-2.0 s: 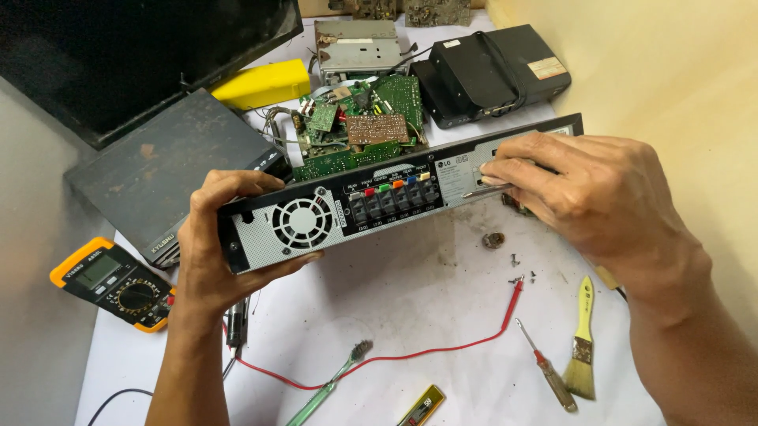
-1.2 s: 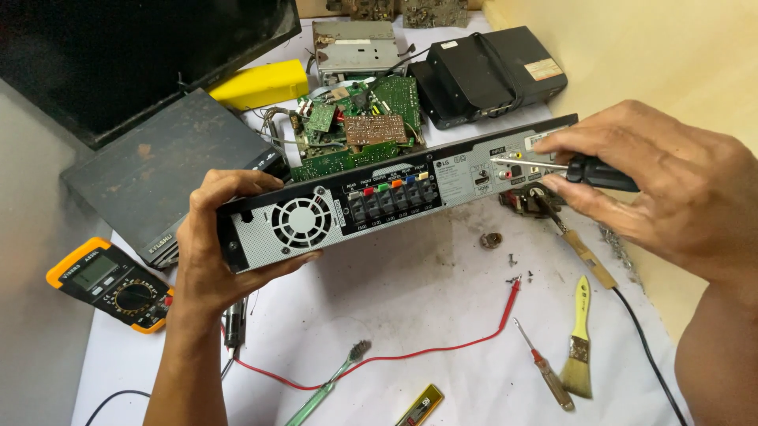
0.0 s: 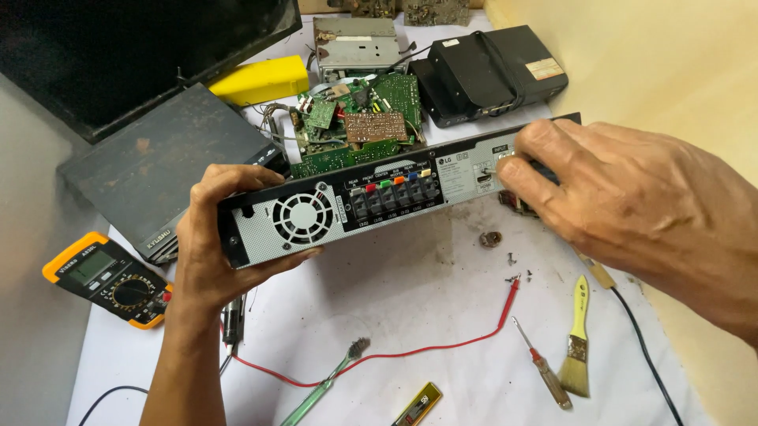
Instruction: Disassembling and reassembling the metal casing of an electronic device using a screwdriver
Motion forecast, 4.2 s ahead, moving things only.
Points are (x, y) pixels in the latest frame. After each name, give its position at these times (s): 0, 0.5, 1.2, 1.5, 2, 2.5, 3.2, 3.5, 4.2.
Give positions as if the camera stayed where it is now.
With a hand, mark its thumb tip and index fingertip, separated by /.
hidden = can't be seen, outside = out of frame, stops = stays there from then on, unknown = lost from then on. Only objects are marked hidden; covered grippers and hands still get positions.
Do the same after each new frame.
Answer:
black-handled screwdriver: (539, 168) (531, 185) (530, 164) (534, 178) (533, 173) (540, 166) (536, 165) (537, 167) (545, 155)
right hand: (568, 159)/(531, 171) (531, 192)/(527, 174) (493, 176)/(582, 169) (522, 191)/(542, 156) (515, 194)/(546, 158) (543, 180)/(546, 143) (524, 191)/(561, 154) (519, 171)/(549, 145) (510, 169)/(580, 150)

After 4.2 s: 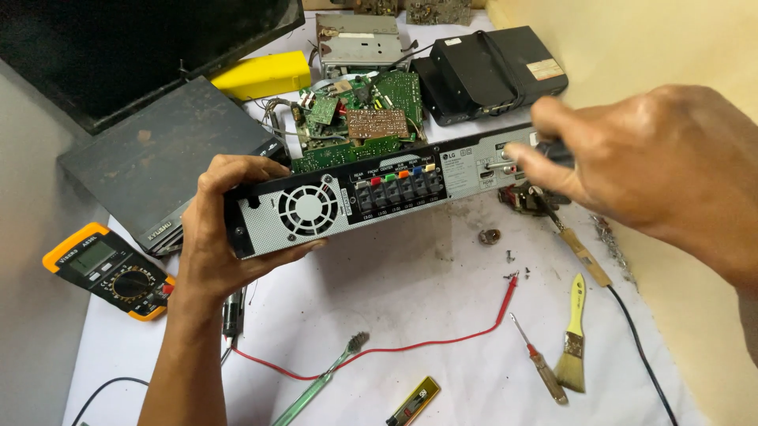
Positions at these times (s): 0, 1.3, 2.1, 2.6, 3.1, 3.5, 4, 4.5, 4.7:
black-handled screwdriver: (547, 151) (543, 164) (520, 167) (508, 171) (511, 162) (541, 170) (543, 174) (513, 162) (543, 158)
right hand: (512, 165)/(582, 146) (538, 193)/(556, 153) (553, 143)/(575, 164) (552, 154)/(570, 173) (575, 151)/(563, 164) (521, 199)/(551, 146) (518, 185)/(546, 159) (524, 152)/(582, 168) (539, 184)/(544, 145)

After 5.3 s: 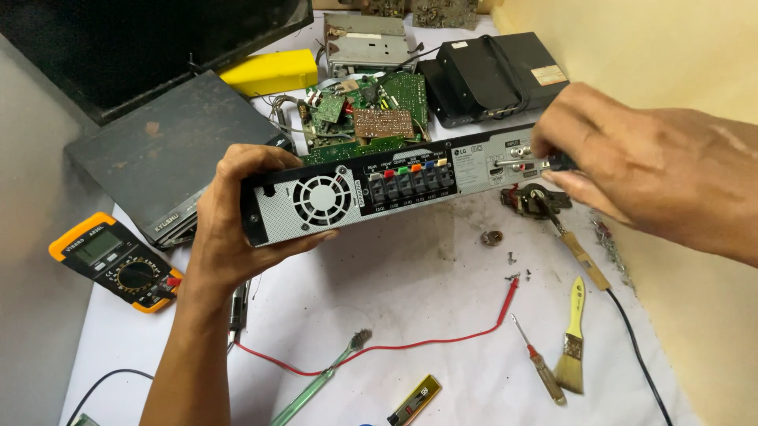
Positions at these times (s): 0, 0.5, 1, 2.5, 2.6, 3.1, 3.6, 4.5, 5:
black LG DVD receiver: (420, 176) (423, 176) (423, 179) (421, 175) (420, 176) (421, 176) (422, 174) (431, 188) (451, 231)
black-handled screwdriver: (552, 161) (547, 158) (551, 149) (529, 161) (551, 158) (547, 165) (618, 163) (578, 108) (636, 163)
small metal screw: (495, 162) (497, 163) hidden (496, 160) (496, 161) (495, 162) (497, 162) (487, 185) (474, 289)
left hand: (333, 234)/(275, 162) (334, 235)/(275, 163) (333, 236)/(275, 162) (332, 236)/(273, 162) (332, 235)/(271, 161) (332, 234)/(271, 164) (333, 235)/(273, 165) (332, 218)/(347, 174) (378, 289)/(404, 262)
right hand: (546, 182)/(554, 144) (526, 179)/(550, 140) (524, 167)/(578, 145) (530, 159)/(564, 147) (527, 170)/(567, 145) (529, 172)/(577, 163) (638, 164)/(611, 157) (575, 144)/(555, 127) (649, 171)/(616, 172)

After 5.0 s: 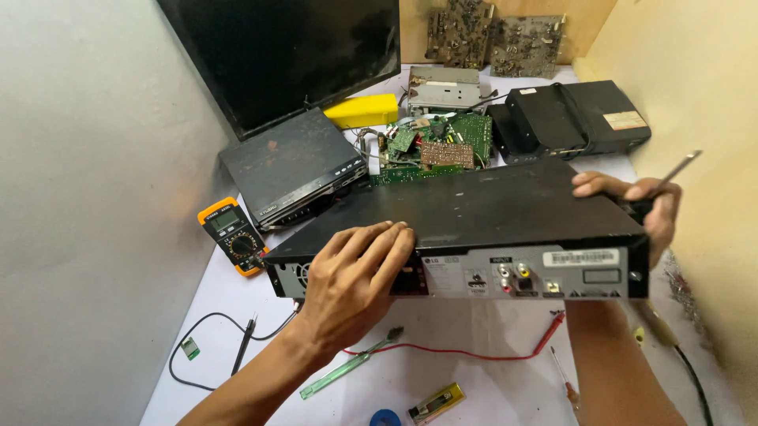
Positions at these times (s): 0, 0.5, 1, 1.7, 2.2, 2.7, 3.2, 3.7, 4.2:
black LG DVD receiver: (462, 227) (488, 128) (437, 133) (421, 159) (419, 164) (415, 171) (418, 165) stops
black-handled screwdriver: (654, 193) (633, 133) (513, 143) (520, 229) (487, 231) (477, 253) (502, 288) (593, 302) (581, 283)
left hand: (388, 246)/(410, 232) (385, 133)/(397, 103) (346, 147)/(368, 117) (339, 164)/(361, 138) (345, 163)/(358, 144) (341, 220)/(346, 211) (380, 229)/(388, 217) (386, 218)/(383, 207) (387, 217)/(388, 205)
right hand: (667, 201)/(635, 201) (653, 146)/(617, 131) (525, 156)/(499, 150) (522, 225)/(511, 224) (481, 215)/(473, 227) (460, 234)/(461, 248) (505, 275)/(485, 277) (575, 301)/(591, 314) (556, 274)/(563, 279)

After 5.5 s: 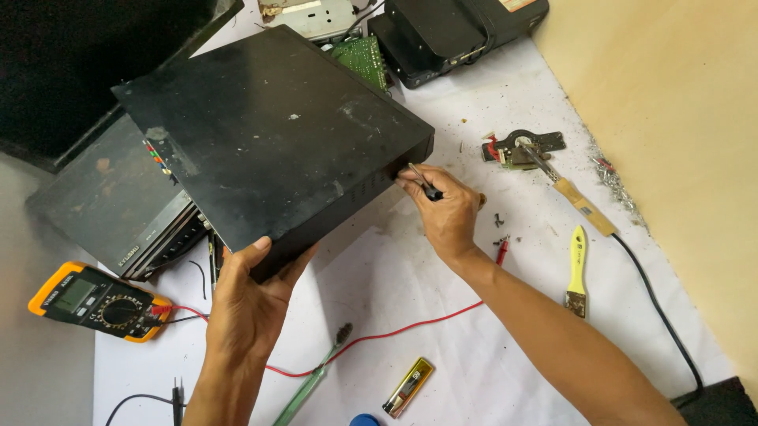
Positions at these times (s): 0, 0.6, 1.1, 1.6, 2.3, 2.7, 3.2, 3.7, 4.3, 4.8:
black-handled screwdriver: (429, 187) (457, 171) (436, 188) (433, 185) (430, 190) (428, 190) (426, 190) (430, 188) (425, 192) (427, 186)
left hand: (265, 242)/(259, 209) (265, 240)/(259, 223) (266, 231)/(256, 238) (265, 232)/(255, 224) (264, 241)/(259, 214) stops
right hand: (399, 181)/(405, 173) (429, 167)/(427, 163) (408, 175)/(413, 173) (402, 172)/(408, 171) (404, 177)/(412, 171) (404, 176)/(413, 178) (404, 174)/(413, 175) (404, 175)/(410, 173) (404, 175)/(412, 168) (403, 174)/(414, 174)

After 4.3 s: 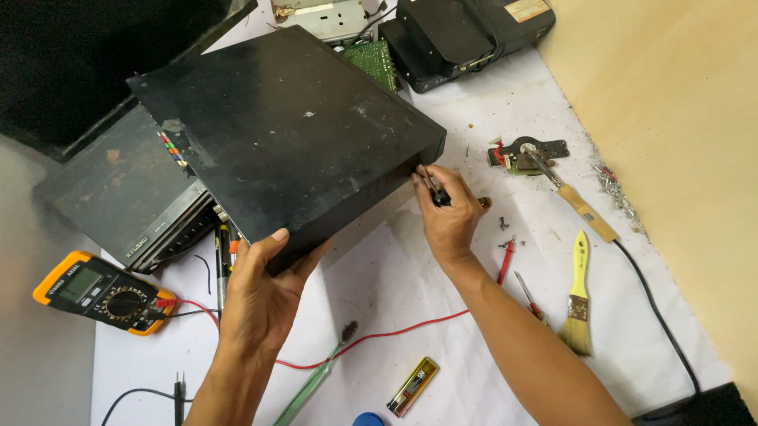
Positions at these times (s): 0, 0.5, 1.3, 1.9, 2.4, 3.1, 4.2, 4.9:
black-handled screwdriver: (437, 192) (438, 186) (449, 203) (447, 201) (443, 203) (453, 196) (449, 201) (447, 200)
left hand: (284, 232)/(276, 207) (283, 233)/(277, 204) (285, 222)/(268, 223) stops
right hand: (416, 174)/(425, 168) (414, 173)/(426, 174) (442, 197)/(428, 178) (437, 193)/(423, 177) (438, 204)/(429, 176) (445, 192)/(456, 184) (438, 198)/(452, 183) (433, 189)/(437, 193)

